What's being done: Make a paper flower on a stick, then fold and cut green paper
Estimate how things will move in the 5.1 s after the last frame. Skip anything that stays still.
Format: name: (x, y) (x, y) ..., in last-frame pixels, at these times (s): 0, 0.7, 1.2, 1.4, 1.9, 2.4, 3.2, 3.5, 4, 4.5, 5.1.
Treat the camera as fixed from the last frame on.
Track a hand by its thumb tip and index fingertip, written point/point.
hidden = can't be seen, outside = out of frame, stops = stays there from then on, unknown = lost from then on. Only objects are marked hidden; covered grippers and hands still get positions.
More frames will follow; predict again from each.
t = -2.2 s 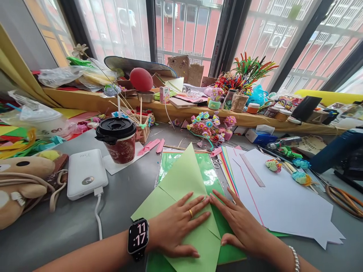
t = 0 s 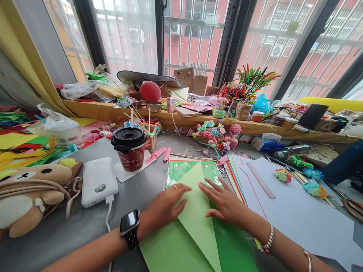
light green paper sheet: (186, 227) (182, 219) (181, 220) (182, 220) (183, 216) (185, 219) (186, 218) (189, 215) (201, 212) (202, 210) (202, 216)
left hand: (186, 201)/(194, 191) (199, 169)/(198, 168) (201, 172)/(198, 171) (200, 174)/(197, 170) (198, 176)/(196, 169) (198, 179)/(197, 172) (199, 179)/(197, 172) (199, 179)/(197, 173) (194, 168)/(191, 163) (192, 167)/(189, 168) (194, 165)/(191, 167)
right hand: (205, 216)/(198, 185) (209, 242)/(199, 200) (208, 233)/(201, 197) (206, 193)/(205, 175) (202, 166)/(203, 172) (204, 166)/(204, 170) (204, 166)/(205, 169) (208, 162)/(206, 166) (203, 170)/(206, 174) (205, 170)/(208, 174) (198, 176)/(201, 181)

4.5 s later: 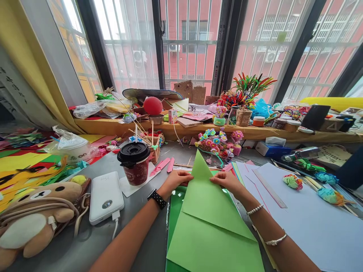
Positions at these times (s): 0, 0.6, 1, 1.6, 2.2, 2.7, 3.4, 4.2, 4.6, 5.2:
light green paper sheet: (209, 223) (210, 230) (205, 228) (185, 229) (185, 230) (185, 232) (189, 237) (189, 230) (186, 234) (187, 233)
metal ruler: (270, 188) (270, 188) (270, 188) (270, 188) (257, 175) (260, 171) (214, 190) (231, 218) (243, 242) (255, 253)
left hand: (196, 177)/(194, 178) (197, 175)/(196, 177) (194, 174)/(191, 175) (195, 184)/(193, 176) (194, 187)/(194, 164) (202, 189)/(202, 177) (197, 181)/(201, 174) (197, 183)/(201, 175) stops
right hand: (209, 179)/(213, 183) (202, 186)/(206, 191) (207, 193)/(212, 198) (224, 178)/(226, 182) (260, 180)/(259, 179) (264, 175)/(260, 175) (211, 193)/(209, 194) (229, 223)/(220, 221) (248, 256)/(232, 249) outside/(243, 270)

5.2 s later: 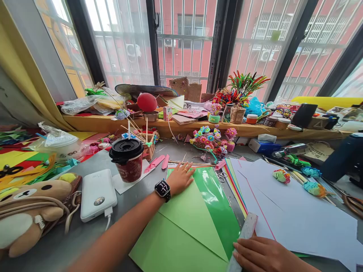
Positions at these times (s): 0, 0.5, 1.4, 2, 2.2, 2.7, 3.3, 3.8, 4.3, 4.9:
light green paper sheet: (180, 228) (177, 219) (174, 227) (173, 231) (172, 231) (172, 230) (174, 225) (180, 230) (179, 233) (185, 234)
metal ruler: (242, 243) (214, 194) (209, 186) (208, 180) (207, 179) (208, 179) (214, 174) stops
left hand: (194, 180)/(197, 171) (208, 249)/(215, 215) (203, 259)/(214, 221) (203, 260)/(214, 221) (203, 261)/(214, 221) (203, 262)/(214, 221) (183, 196)/(184, 183) (190, 190)/(187, 187) (191, 185)/(190, 181) (194, 190)/(190, 194)
right hand: (252, 261)/(231, 259) (220, 199)/(211, 194) (208, 195)/(203, 186) (205, 187)/(202, 179) (202, 185)/(201, 177) (199, 182)/(202, 174) (200, 181)/(202, 180) (198, 181)/(198, 181) (197, 183)/(197, 185) (199, 177)/(199, 180)

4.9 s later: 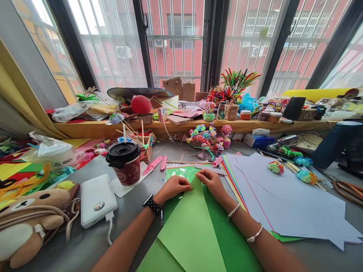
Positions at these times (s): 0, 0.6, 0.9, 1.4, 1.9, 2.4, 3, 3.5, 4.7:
light green paper sheet: (187, 230) (186, 228) (185, 227) (202, 209) (196, 188) (192, 170) (194, 166) (193, 166) (195, 171)
left hand: (193, 188)/(189, 192) (194, 190)/(191, 193) (192, 185)/(189, 188) (187, 178)/(186, 181) (181, 173)/(180, 174) (176, 167)/(177, 166) (175, 169)/(176, 166) (175, 171)/(177, 167) (175, 172)/(177, 169)
right hand: (197, 175)/(197, 178) (201, 171)/(200, 178) (200, 172)/(200, 179) (204, 171)/(204, 176) (203, 176)/(202, 175) (209, 177)/(209, 177) (215, 171)/(213, 169) (217, 170)/(214, 169) (218, 169)/(216, 167)

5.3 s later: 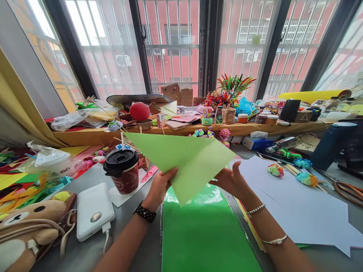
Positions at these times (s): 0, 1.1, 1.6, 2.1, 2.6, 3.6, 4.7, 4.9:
light green paper sheet: (186, 160) (204, 201) (200, 192) (207, 194) (210, 195) (207, 196) (196, 191) (192, 198)
left hand: (178, 169)/(178, 165) (190, 177)/(192, 176) (179, 173)/(179, 172) (175, 172)/(174, 172) (175, 175)/(174, 176) (178, 176)/(179, 178) (188, 182)/(192, 184) (183, 178)/(191, 180)
right hand: (237, 160)/(209, 163) (220, 177)/(216, 182) (214, 183)/(211, 181) (220, 182)/(216, 180) (223, 182)/(219, 181) (219, 183)/(213, 179) (214, 184)/(208, 173) (213, 189)/(203, 175)

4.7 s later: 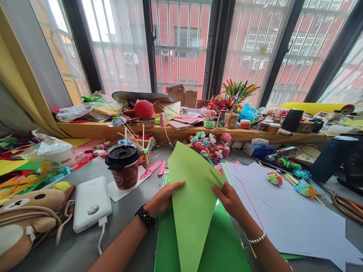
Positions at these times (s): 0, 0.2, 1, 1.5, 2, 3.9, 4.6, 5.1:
light green paper sheet: (194, 193) (190, 200) (177, 180) (205, 194) (205, 194) (196, 211) (195, 191) (193, 196)
left hand: (187, 183)/(191, 185) (182, 178)/(189, 182) (181, 171)/(182, 174) (194, 201)/(207, 190) (190, 198)/(195, 196) (187, 207)/(196, 203) (190, 176)/(192, 176) (188, 186)/(191, 193)
right hand: (212, 187)/(207, 175) (211, 192)/(202, 178) (214, 187)/(204, 175) (221, 187)/(216, 185) (222, 189)/(222, 188) (230, 198)/(228, 201) (207, 170)/(203, 169) (208, 171)/(204, 172)

